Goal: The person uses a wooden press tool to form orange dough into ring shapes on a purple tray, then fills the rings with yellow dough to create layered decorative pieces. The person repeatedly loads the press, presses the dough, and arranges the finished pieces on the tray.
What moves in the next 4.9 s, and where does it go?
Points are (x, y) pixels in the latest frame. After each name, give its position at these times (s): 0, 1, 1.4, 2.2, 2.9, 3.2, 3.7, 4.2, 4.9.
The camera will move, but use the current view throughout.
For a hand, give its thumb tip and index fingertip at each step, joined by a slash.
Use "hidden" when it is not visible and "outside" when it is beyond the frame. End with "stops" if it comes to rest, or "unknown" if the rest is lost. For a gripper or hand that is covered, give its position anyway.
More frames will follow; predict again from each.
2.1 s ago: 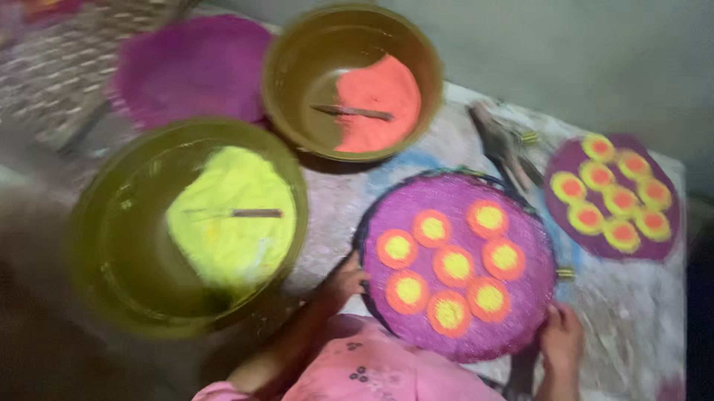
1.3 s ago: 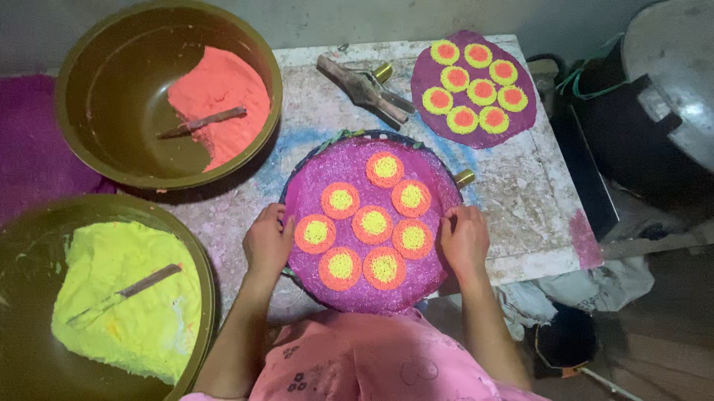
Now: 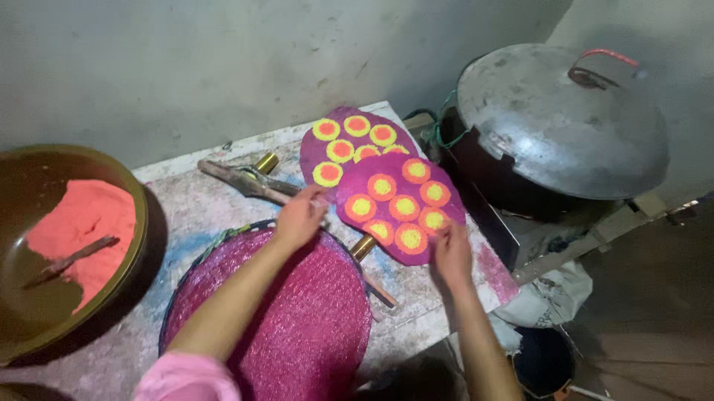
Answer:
purple mesh mat with orange rings with yellow centers: (399, 207) (406, 191) stops
round tray lined with purple mesh: (268, 321) (232, 317) (225, 325) (193, 319) stops
wooden dough press with brass barrel and pink-stained plunger: (366, 267) (366, 267) (346, 283) (428, 254) (327, 222) (336, 219) (240, 282) (169, 333) (161, 327)
white plastic ring mold: hidden outside outside outside outside outside (178, 359) stops
left hand: (328, 201)/(323, 187) (168, 379)/(134, 358) (163, 386)/(131, 363) outside/(121, 388) outside outside (110, 345)/(121, 312) (22, 363)/(59, 358) (11, 349)/(55, 349)
right hand: (434, 223)/(441, 212) (328, 320)/(346, 291) (342, 317)/(352, 274) (413, 354)/(419, 319) (313, 298)/(315, 259) (318, 289)/(312, 265) (267, 317)/(259, 321) (195, 322)/(248, 336) (179, 324)/(216, 316)

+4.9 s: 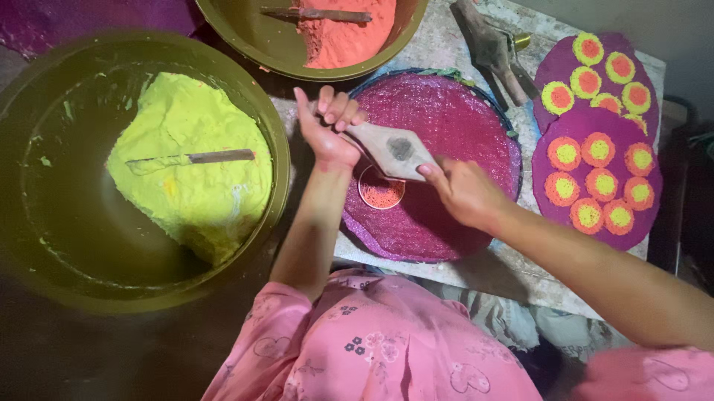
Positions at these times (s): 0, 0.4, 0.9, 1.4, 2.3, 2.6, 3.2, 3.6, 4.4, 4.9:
wooden dough press with brass barrel and pink-stained plunger: (393, 153) (408, 168) (547, 161) (516, 164) (203, 155) (237, 95) outside outside outside outside
white plastic ring mold: (382, 186) (382, 186) (382, 185) (388, 128) (377, 119) stops
left hand: (292, 85)/(321, 110) (315, 109)/(339, 127) (388, 211)/(374, 146) (429, 197)/(442, 123) (215, 178)/(238, 157) (207, 124)/(236, 120) (217, 44)/(221, 31) outside outside outside
right hand: (423, 164)/(433, 176) (444, 175)/(457, 196) (584, 211)/(523, 218) (518, 228)/(501, 234) (369, 156)/(353, 142) (340, 15)/outside outside outside outside (304, 27)/(305, 11)

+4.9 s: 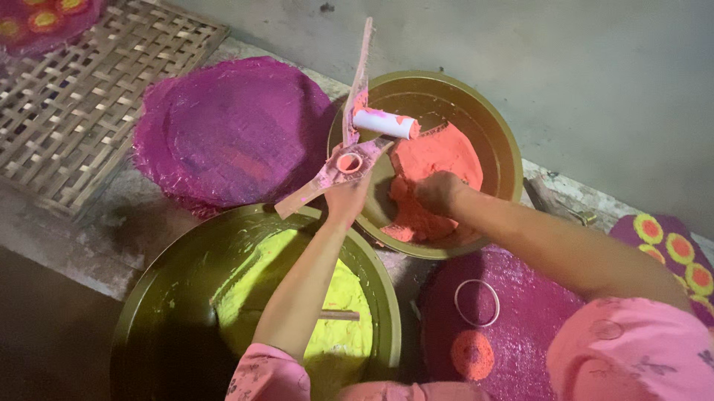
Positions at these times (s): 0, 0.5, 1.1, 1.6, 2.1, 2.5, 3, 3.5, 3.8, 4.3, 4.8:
wooden dough press with brass barrel and pink-stained plunger: (353, 150) (362, 147) (374, 203) (364, 223) (361, 219) (376, 223) (363, 223) (332, 196) (330, 185) (298, 152) (438, 288)
wooden-handled knife with orange dough stains: hidden (419, 222) (437, 195) (417, 203) (394, 227) (392, 227) (390, 226) (387, 202) (374, 230) (417, 188) (418, 192)
left hand: (375, 157)/(359, 139) (381, 154)/(362, 129) (395, 227)/(389, 187) (384, 245)/(372, 209) (370, 234)/(371, 229) (388, 251)/(390, 223) (379, 240)/(378, 204) (355, 210)/(352, 196) (354, 203)/(340, 163) (322, 171)/(311, 157) (414, 317)/(420, 286)
right hand: (414, 210)/(412, 193) (440, 240)/(420, 225) (484, 230)/(469, 214) (505, 259)/(487, 241) (458, 271)/(440, 253) (429, 277)/(419, 256) (453, 264)/(434, 244) (437, 255)/(420, 223) (412, 268)/(397, 239) (443, 220)/(426, 215) (569, 272)/(544, 187)

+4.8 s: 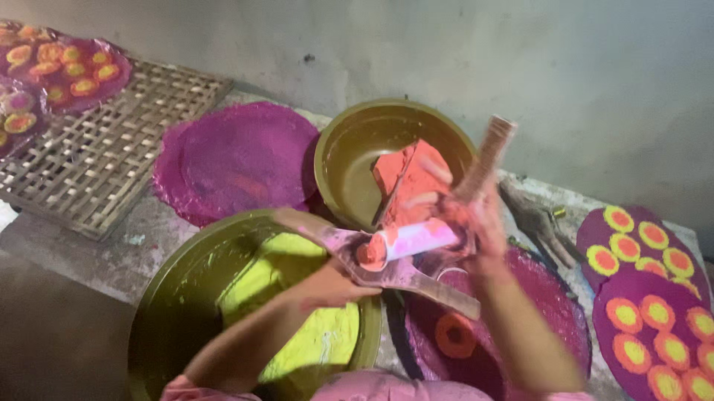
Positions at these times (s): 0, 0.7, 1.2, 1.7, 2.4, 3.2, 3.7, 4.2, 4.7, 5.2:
round tray lined with purple mesh: (493, 317) (493, 317) (493, 317) (489, 330) (497, 329) (505, 328) stops
wooden dough press with brass barrel and pink-stained plunger: (396, 251) (435, 387) (620, 379) (650, 377) (637, 388) (534, 368) (486, 340) (498, 333) (496, 348) (636, 383)
white plastic ring mold: (455, 286) (455, 286) (459, 307) (449, 304) (462, 341) (467, 354) stops
left hand: (386, 286)/(391, 264) outside/(451, 373) (481, 302)/(479, 280) (412, 294)/(408, 275) (455, 378)/(462, 360) (452, 312)/(465, 291) (408, 272)/(416, 276) (425, 268)/(435, 273) (423, 283)/(440, 281) (460, 380)/(463, 317)
right hand: (473, 207)/(459, 156) outside/(492, 350) outside/(558, 397) outside/(586, 390) outside (586, 394)/outside (528, 364)/outside (533, 361)/(542, 389) (534, 373)/outside outside/(606, 399)

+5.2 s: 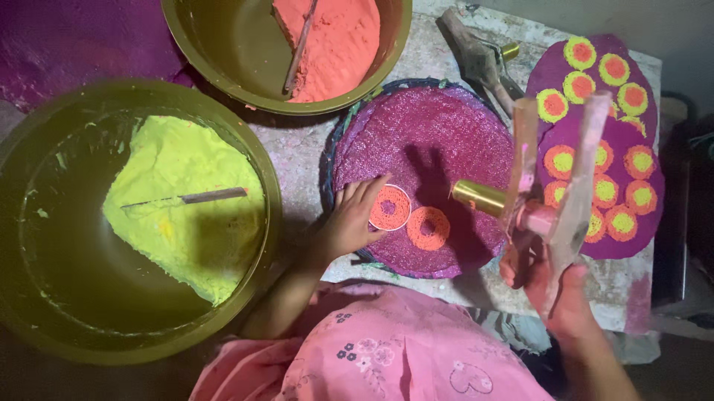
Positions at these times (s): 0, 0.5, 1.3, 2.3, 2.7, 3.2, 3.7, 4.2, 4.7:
round tray lined with purple mesh: (423, 179) (423, 179) (434, 187) (435, 185) (435, 185) (435, 185) (435, 185) (435, 185) (439, 179)
wooden dough press with brass barrel and pink-stained plunger: (547, 212) (567, 226) (562, 227) (413, 174) (425, 175) (407, 176) (488, 135) (568, 177) (570, 197)
white plastic ring mold: (388, 207) (390, 200) (398, 191) (398, 191) (398, 191) (398, 191) (398, 191) (414, 154) (403, 183)
left hand: (385, 235)/(385, 174) (389, 224)/(385, 163) (370, 216)/(384, 196) (314, 105)/(343, 122) (340, 109)/(359, 125) (323, 101)/(344, 122) (398, 187)/(400, 139) (409, 175)/(398, 114) (358, 178)/(346, 148)
right hand: (589, 268)/(517, 232) (604, 291)/(532, 243) (595, 289)/(520, 248) (444, 191)/(447, 218) (452, 190)/(465, 218) (433, 191)/(434, 216) (517, 171)/(498, 180) (594, 228)/(537, 205) (593, 248)/(538, 223)

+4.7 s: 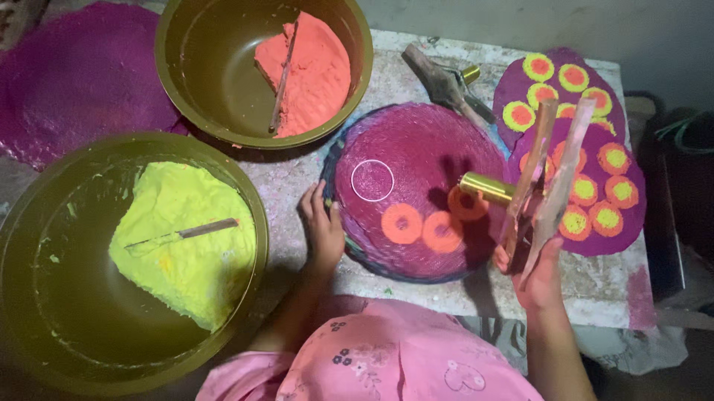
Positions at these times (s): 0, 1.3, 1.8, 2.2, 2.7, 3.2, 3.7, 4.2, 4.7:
wooden dough press with brass barrel and pink-stained plunger: (539, 195) (375, 175) (381, 163) (394, 177) (495, 156) (529, 175) (424, 338) (245, 286) (250, 200)
white plastic ring mold: (373, 180) (373, 180) (373, 180) (373, 180) (375, 197) (382, 170) (387, 147) stops
left hand: (341, 199)/(327, 173) (300, 124)/(312, 140) (311, 108)/(320, 128) (328, 123)/(335, 139) (379, 223)/(369, 165) (423, 195)/(431, 122) (381, 337)/(402, 331) (239, 290)/(254, 282) (248, 242)/(256, 232)
right hand: (566, 240)/(516, 223) (404, 179)/(424, 204) (403, 169)/(419, 184) (421, 175)/(435, 193) (530, 193)/(494, 208) (542, 230)/(505, 234) (462, 364)/(466, 301) (407, 333)/(405, 305) (267, 181)/(222, 117)

